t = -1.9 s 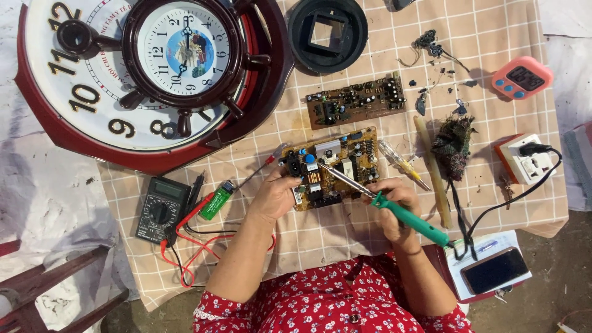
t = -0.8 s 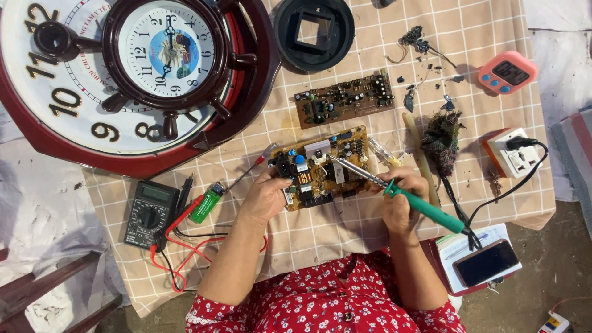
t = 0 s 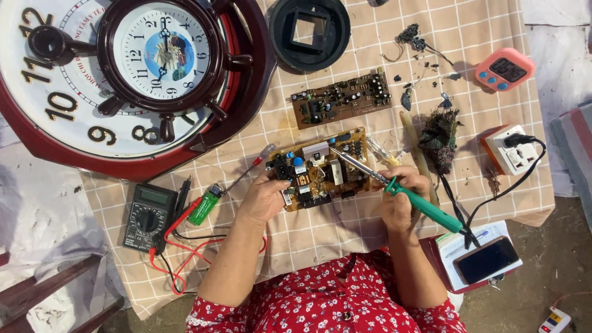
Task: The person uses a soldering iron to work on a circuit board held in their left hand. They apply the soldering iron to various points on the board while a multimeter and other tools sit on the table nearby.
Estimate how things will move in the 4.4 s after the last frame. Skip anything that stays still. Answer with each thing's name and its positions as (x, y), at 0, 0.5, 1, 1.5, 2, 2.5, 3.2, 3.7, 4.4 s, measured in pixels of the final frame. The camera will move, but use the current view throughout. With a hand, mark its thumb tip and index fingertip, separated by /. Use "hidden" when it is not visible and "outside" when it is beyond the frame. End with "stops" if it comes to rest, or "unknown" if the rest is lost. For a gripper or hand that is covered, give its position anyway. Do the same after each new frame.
green-handled soldering iron: (399, 190) (395, 190) (397, 189) (422, 194) (412, 197) (408, 201) (439, 181) (455, 169) (453, 166)
right hand: (404, 194)/(407, 187) (399, 193)/(403, 187) (403, 193)/(405, 187) (431, 197)/(431, 192) (415, 200)/(418, 196) (405, 199)/(409, 196) (434, 176)/(422, 170) (467, 161)/(450, 161) (462, 158)/(447, 157)

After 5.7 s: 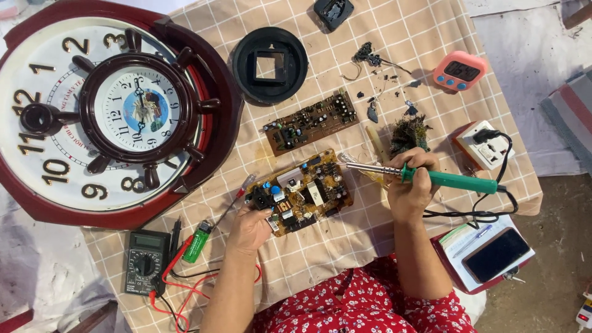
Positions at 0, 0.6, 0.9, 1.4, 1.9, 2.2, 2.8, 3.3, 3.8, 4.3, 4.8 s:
green-handled soldering iron: (419, 174) (416, 171) (412, 166) (411, 160) (419, 165) (416, 163) (409, 162) (408, 165) (412, 168) stops
right hand: (426, 168)/(414, 166) (424, 163)/(412, 163) (422, 159)/(412, 152) (418, 160)/(408, 152) (427, 165)/(418, 156) (427, 161)/(416, 156) (415, 161)/(405, 154) (413, 165)/(404, 157) (416, 169)/(409, 161) (421, 169)/(412, 163) (416, 168)/(407, 161)

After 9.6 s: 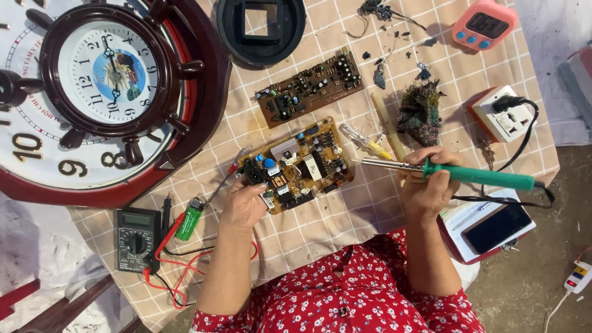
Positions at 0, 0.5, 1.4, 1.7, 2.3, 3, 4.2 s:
green-handled soldering iron: (440, 170) (428, 164) (425, 169) (423, 168) (404, 196) (423, 183) (429, 160)
right hand: (449, 170)/(439, 162) (436, 163)/(424, 155) (434, 170)/(423, 160) (433, 168)/(422, 160) (394, 195)/(392, 184) (417, 184)/(410, 171) (433, 157)/(422, 150)

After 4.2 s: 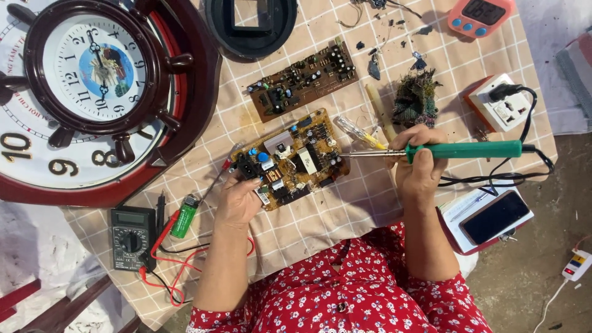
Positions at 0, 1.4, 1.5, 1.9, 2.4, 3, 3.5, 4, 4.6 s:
green-handled soldering iron: (426, 152) (411, 195) (410, 197) (402, 201) (407, 198) (406, 197) (411, 190) (414, 189) (409, 184)
right hand: (429, 148)/(418, 142) (409, 195)/(406, 187) (405, 197)/(403, 189) (399, 203)/(394, 191) (404, 200)/(399, 191) (401, 197)/(397, 188) (408, 194)/(401, 183) (418, 195)/(408, 185) (409, 186)/(400, 178)

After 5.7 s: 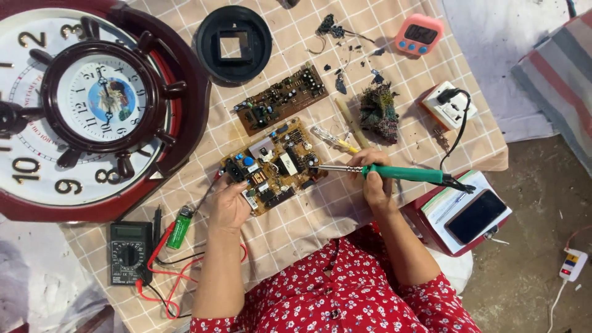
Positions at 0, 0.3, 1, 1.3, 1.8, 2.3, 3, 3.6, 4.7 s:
green-handled soldering iron: (376, 170) (380, 171) (377, 178) (383, 176) (383, 176) (386, 173) (386, 180) (384, 176) (377, 187)
right hand: (375, 173)/(369, 166) (380, 171)/(372, 165) (374, 177)/(369, 174) (383, 174)/(378, 171) (384, 177)/(378, 173) (386, 172)/(381, 168) (380, 180)/(375, 175) (378, 177)/(372, 171) (379, 189)/(373, 183)

